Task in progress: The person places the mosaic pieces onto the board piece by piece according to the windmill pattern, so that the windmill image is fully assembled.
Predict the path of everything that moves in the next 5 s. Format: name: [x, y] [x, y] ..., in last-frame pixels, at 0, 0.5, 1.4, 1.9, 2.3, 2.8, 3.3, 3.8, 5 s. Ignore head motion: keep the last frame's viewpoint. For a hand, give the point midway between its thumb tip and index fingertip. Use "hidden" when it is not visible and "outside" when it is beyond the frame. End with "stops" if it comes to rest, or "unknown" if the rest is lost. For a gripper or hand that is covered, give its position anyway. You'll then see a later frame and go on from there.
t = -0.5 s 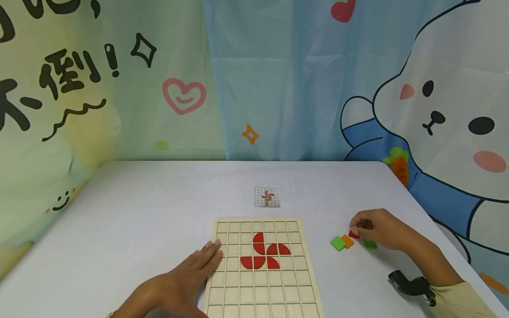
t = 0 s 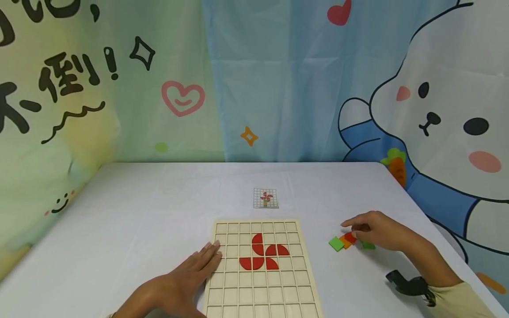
red quarter-circle tile: [350, 238] [346, 229] [339, 225] [324, 231] [313, 239] [294, 245] [278, 268] [273, 277] [272, 277]
right hand: [350, 231] [347, 223] [342, 222] [328, 228] [314, 236] [297, 245] [281, 263] [277, 272] [280, 270]

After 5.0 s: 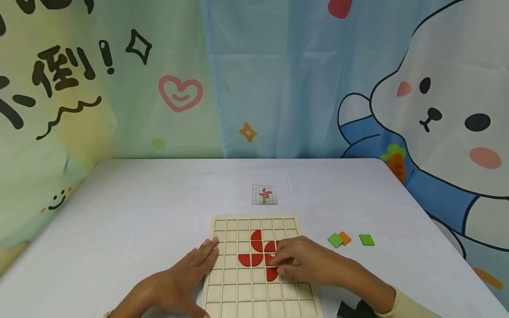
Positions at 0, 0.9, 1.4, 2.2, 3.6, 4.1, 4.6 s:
green square tile: [335, 240] [335, 240] [335, 240] [334, 240] [307, 239] [287, 249] [273, 262]
right hand: [279, 267] [322, 238] [335, 231] [334, 238] [311, 233] [291, 244] [277, 257]

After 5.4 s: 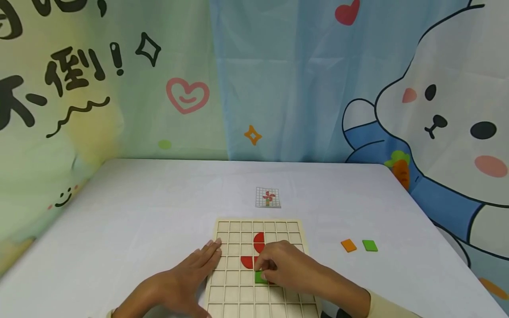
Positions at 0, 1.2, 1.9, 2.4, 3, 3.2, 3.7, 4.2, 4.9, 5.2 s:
right hand: [265, 271] [266, 271] [278, 264] [309, 247] [341, 229] [347, 229] [349, 238] [347, 245] [351, 245] [351, 240]

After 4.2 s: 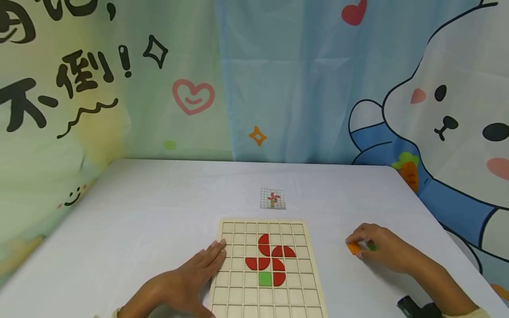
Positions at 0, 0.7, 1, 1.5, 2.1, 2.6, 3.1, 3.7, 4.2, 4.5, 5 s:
orange square tile: [354, 248] [356, 250] [353, 246] [346, 242] [327, 248] [311, 253] [294, 264] [272, 282] [266, 296] stops
right hand: [353, 248] [358, 248] [357, 243] [350, 240] [331, 244] [316, 249] [298, 260] [276, 278] [271, 288] stops

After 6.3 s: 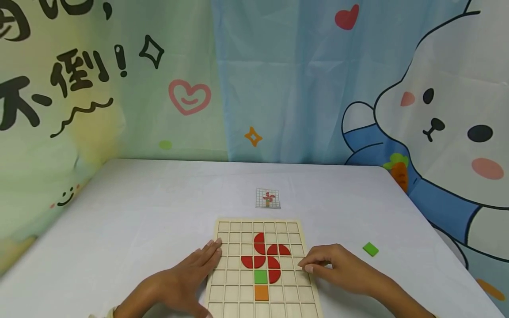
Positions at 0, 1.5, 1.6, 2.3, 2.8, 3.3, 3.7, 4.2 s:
green square tile: [371, 249] [371, 249] [371, 249] [369, 245] [371, 243] [356, 234] [346, 235] [323, 241]
right hand: [307, 263] [367, 229] [366, 232] [367, 241] [368, 242] [361, 232] [348, 232] [325, 237]

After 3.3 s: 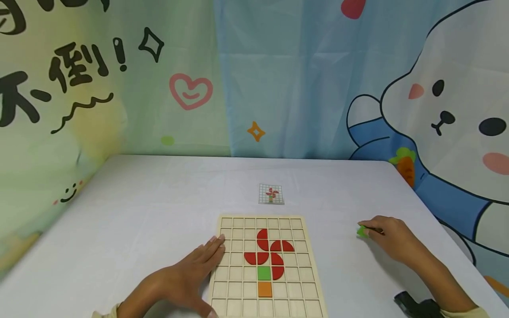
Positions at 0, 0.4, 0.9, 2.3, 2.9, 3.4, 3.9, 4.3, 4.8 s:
green square tile: [362, 231] [351, 232] [327, 239] [274, 284] [266, 301] [267, 309] stops
right hand: [366, 228] [352, 229] [330, 234] [278, 277] [268, 294] [272, 299] stops

